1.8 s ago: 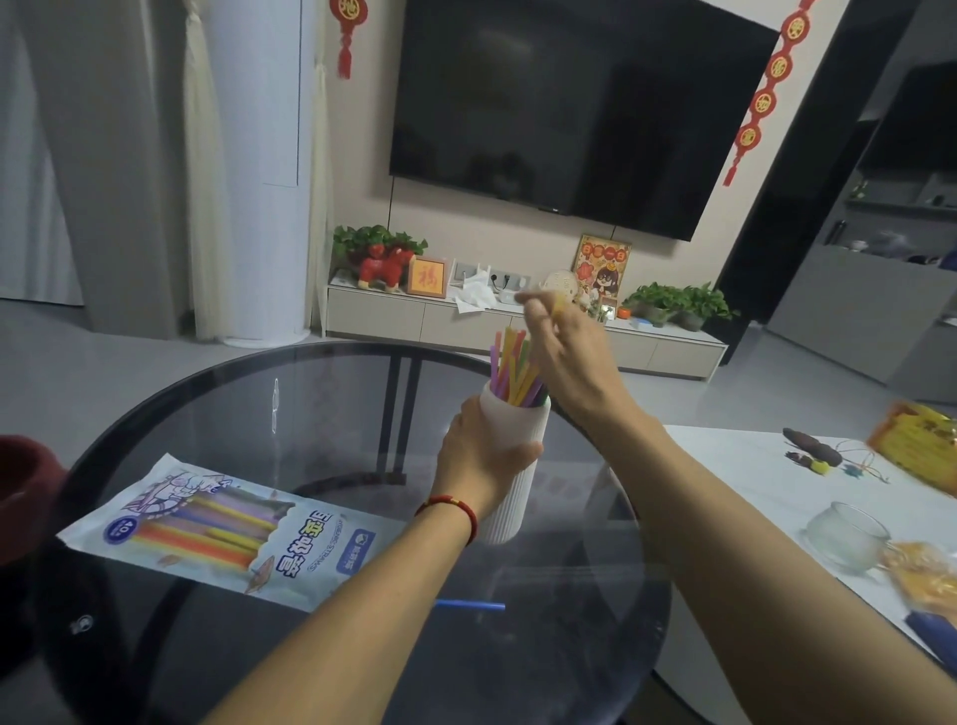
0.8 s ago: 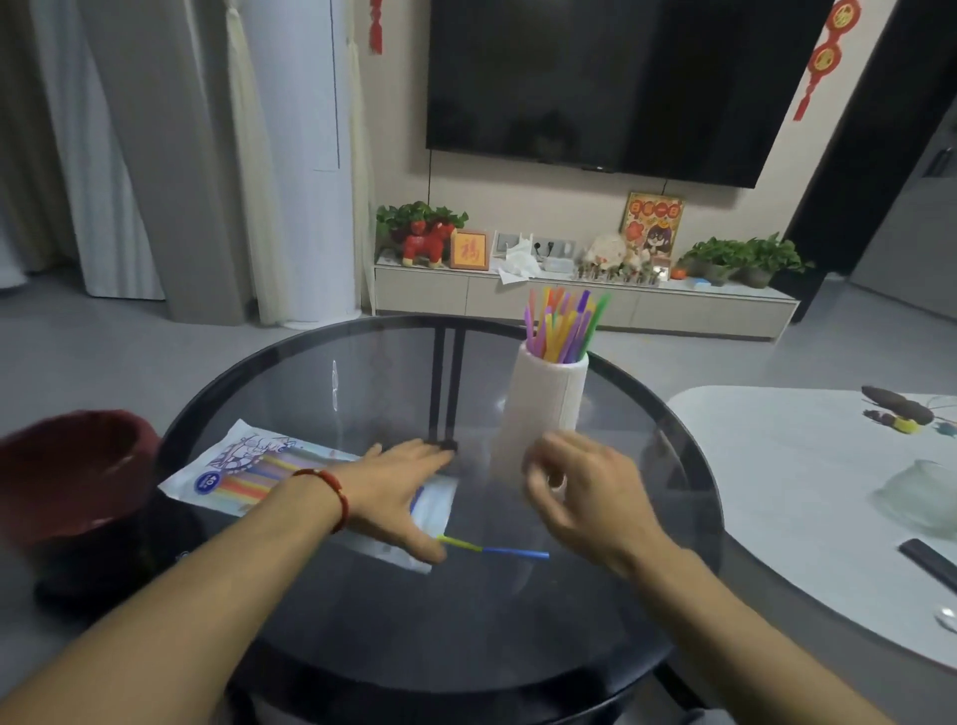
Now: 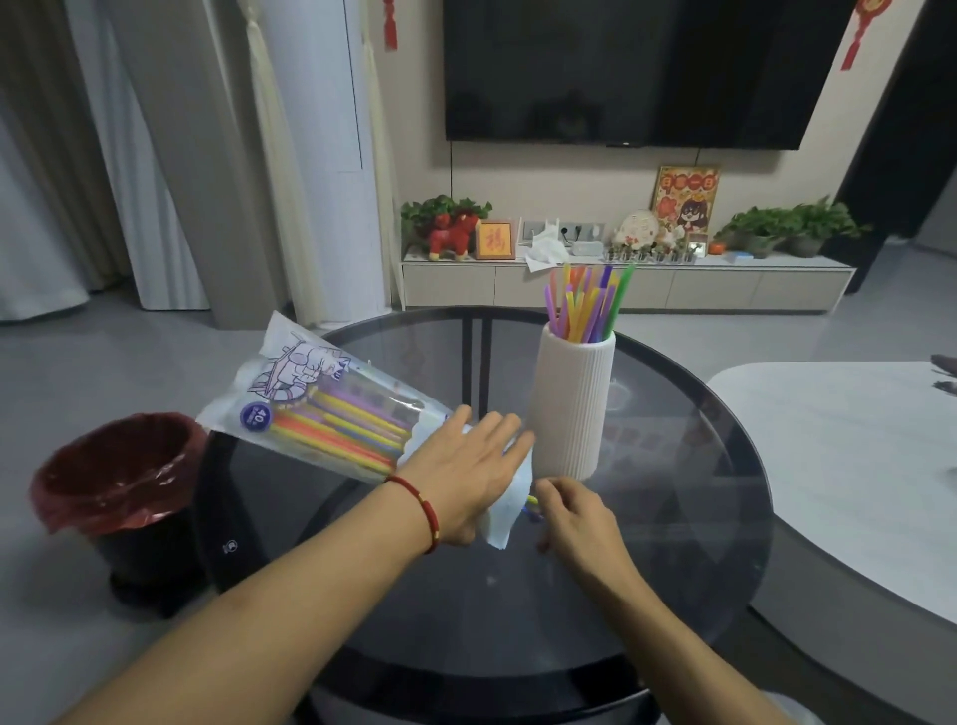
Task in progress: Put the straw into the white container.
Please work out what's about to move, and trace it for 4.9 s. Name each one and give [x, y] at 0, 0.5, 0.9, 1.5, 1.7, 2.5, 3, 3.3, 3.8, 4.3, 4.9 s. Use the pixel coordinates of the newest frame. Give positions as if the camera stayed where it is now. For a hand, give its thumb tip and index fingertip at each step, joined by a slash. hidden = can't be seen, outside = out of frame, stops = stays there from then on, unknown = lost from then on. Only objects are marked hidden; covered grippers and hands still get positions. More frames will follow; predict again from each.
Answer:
light blue straw packaging bag: [366, 426] [362, 460] [337, 481] [350, 487] [346, 484] [346, 484] [346, 484] [346, 484] [346, 484] [346, 484] [348, 475]
bunch of yellow, purple and blue straws: [374, 437] [372, 477] [503, 470] [633, 437] [692, 439] [676, 230] [628, 251] [595, 296] [576, 334] hidden hidden
left hand: [465, 520]/[523, 425] [476, 522]/[516, 417] [435, 530]/[477, 426] [542, 464]/[539, 469] [580, 459]/[571, 452] [620, 361]/[572, 334] [614, 364]/[566, 335] [618, 364]/[571, 331] [613, 369]/[568, 336] [572, 423]/[523, 356] [433, 537]/[469, 448]
right hand: [545, 484]/[527, 497] [516, 479]/[515, 489] [597, 456]/[599, 459] [714, 390]/[712, 404] [599, 413]/[587, 430] [629, 247]/[620, 284] [592, 237]/[633, 224] [619, 194]/[659, 145] [583, 269]/[565, 268] [576, 253]/[569, 238] [519, 460]/[519, 493]

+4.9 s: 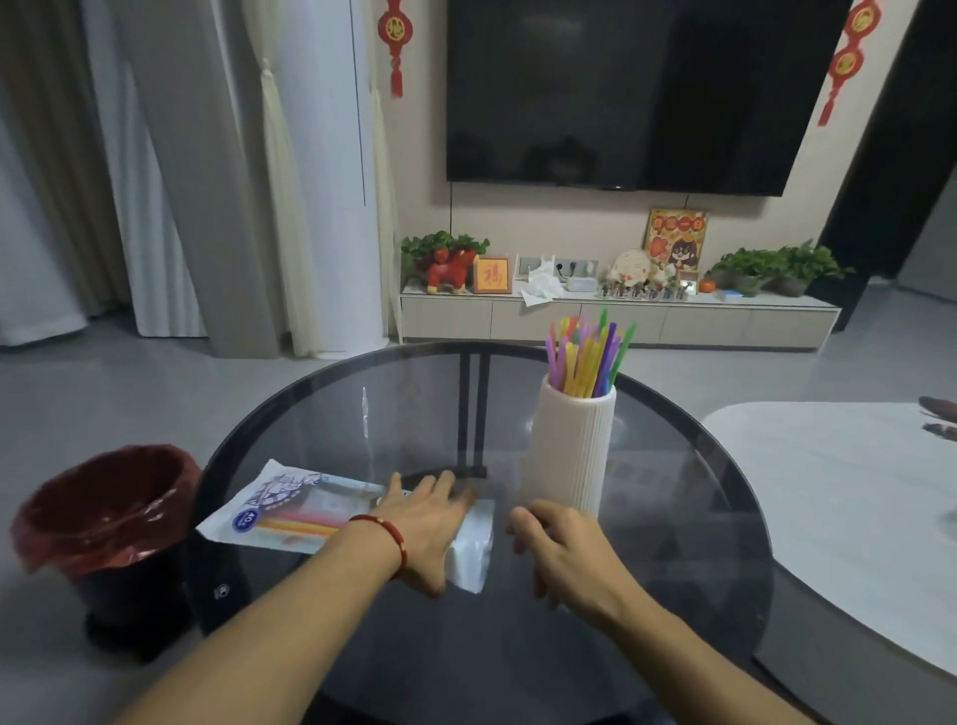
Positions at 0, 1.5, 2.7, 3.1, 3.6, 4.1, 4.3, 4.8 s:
light blue straw packaging bag: [347, 519] [324, 541] [341, 532] [341, 532] [341, 532] [341, 532] [341, 532] [337, 525]
bunch of red, yellow and purple straws: [341, 529] [589, 498] [659, 283] [617, 302] [609, 326] [576, 376] hidden hidden
small bunch of blue and pink straws: hidden [325, 547] [388, 528] stops
left hand: [431, 583]/[468, 489] [511, 574]/[499, 448] [610, 400]/[595, 379] [610, 397]/[602, 385] [620, 402]/[601, 363] [619, 417]/[579, 371] [609, 418]/[569, 360] [464, 592]/[462, 473]
right hand: [520, 505]/[518, 538] [695, 458]/[691, 453] [620, 308]/[618, 340] [592, 291]/[624, 284] [619, 300]/[658, 186] [572, 307]/[560, 286] [557, 330]/[541, 309] [539, 519]/[525, 526]

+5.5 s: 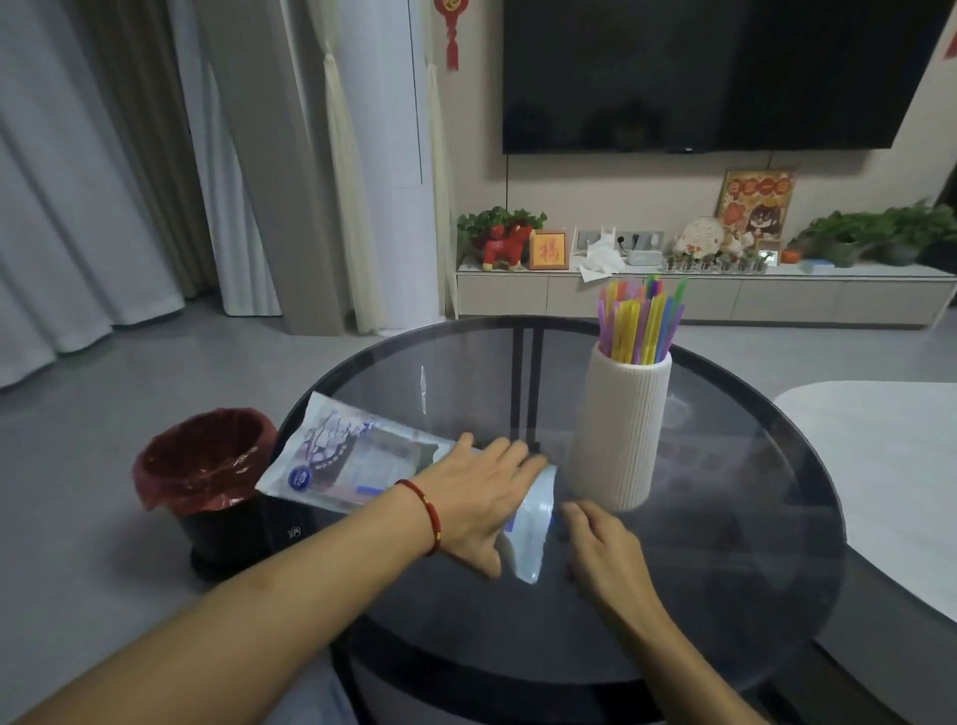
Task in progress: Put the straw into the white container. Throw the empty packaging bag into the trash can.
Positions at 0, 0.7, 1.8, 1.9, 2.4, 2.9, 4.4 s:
light blue straw packaging bag: [407, 475] [377, 422] [387, 496] [387, 496] [387, 496] [387, 496] [226, 445]
small bunch of blue and pink straws: [464, 504] [548, 495] outside outside [758, 227] [672, 267] hidden
left hand: [495, 556]/[537, 452] [458, 509]/[523, 416] [643, 484]/[613, 396] [642, 418]/[579, 332] [662, 366]/[623, 337] [667, 371]/[637, 340] [281, 463]/[305, 465]
right hand: [572, 509]/[552, 531] [568, 505]/[563, 506] [766, 354]/[744, 373] [816, 276]/[786, 290] [693, 270]/[679, 276] [646, 250]/[720, 132] [271, 497]/[320, 459]

